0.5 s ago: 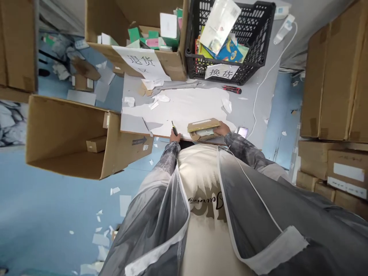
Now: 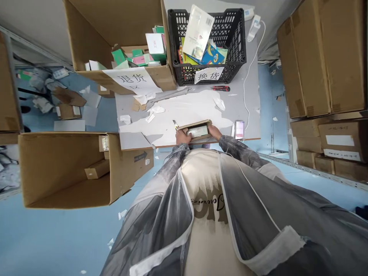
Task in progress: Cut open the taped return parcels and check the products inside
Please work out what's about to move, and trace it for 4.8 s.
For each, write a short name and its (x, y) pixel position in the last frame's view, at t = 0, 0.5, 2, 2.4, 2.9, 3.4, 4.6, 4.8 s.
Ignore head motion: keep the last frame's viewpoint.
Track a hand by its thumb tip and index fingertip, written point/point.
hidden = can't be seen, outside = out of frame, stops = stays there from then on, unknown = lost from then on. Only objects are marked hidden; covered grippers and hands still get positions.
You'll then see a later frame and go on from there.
small brown cardboard parcel: (197, 132) (195, 134) (187, 119) (181, 112) (185, 114) (185, 116) (177, 107) (175, 101)
green and white product box: (198, 132) (195, 134) (189, 120) (183, 117) (183, 117) hidden (187, 104) (191, 101)
left hand: (190, 133)/(180, 125) (182, 130)/(181, 133) (194, 126)/(198, 118) (179, 128)/(171, 106) (182, 130)/(177, 110) (184, 129)/(174, 110) (178, 121)/(170, 104) (175, 115)/(167, 98)

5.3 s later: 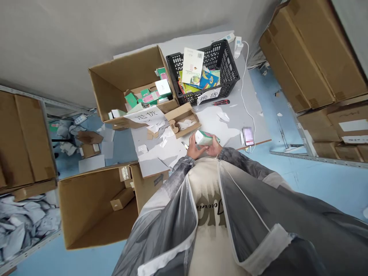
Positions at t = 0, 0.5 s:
left hand: (205, 147)/(196, 131) (206, 148)/(206, 137)
right hand: (210, 134)/(203, 139) (216, 144)/(217, 146)

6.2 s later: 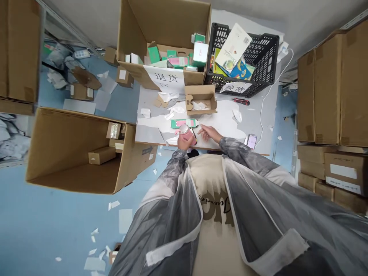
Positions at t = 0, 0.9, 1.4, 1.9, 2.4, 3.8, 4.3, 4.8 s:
green and white product box: (183, 123) (203, 125) (211, 135) (208, 135) (206, 136) hidden hidden (200, 133)
pink bottle: (187, 136) (174, 139) (187, 141) (203, 143) (198, 143) hidden hidden hidden
left hand: (194, 135)/(189, 134) (180, 136)/(174, 135) unknown
right hand: (196, 126)/(199, 133) (209, 134)/(211, 123) (209, 140)/(211, 129) unknown

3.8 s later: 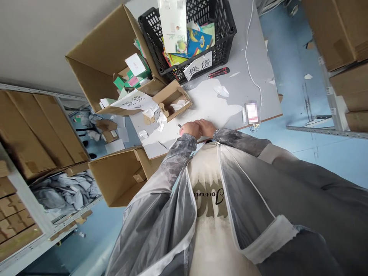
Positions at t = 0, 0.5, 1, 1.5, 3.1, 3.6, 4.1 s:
green and white product box: hidden hidden (194, 128) (195, 125) (212, 122) (219, 122) (201, 126)
left hand: (198, 135)/(195, 131) (193, 119)/(191, 120) (193, 126)/(191, 116) (196, 124)/(193, 120) unknown
right hand: (197, 132)/(194, 126) (197, 134)/(194, 121) (197, 134)/(194, 122) (197, 132)/(191, 125) (208, 122)/(211, 110) (214, 111)/(216, 115) (198, 115)/(197, 124)

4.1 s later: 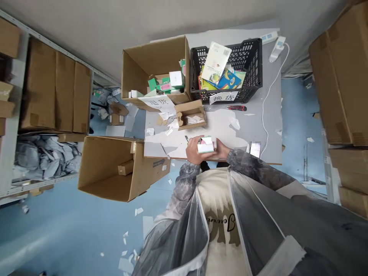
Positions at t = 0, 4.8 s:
left hand: (214, 149)/(203, 137) (218, 161)/(215, 163)

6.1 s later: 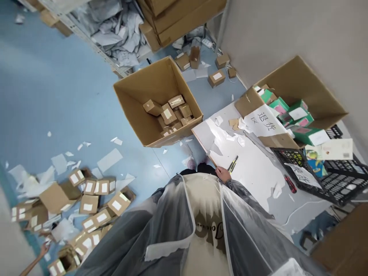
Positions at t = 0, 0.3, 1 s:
right hand: (216, 170)/(218, 173) (208, 148)/(209, 150) (179, 122)/(178, 125)

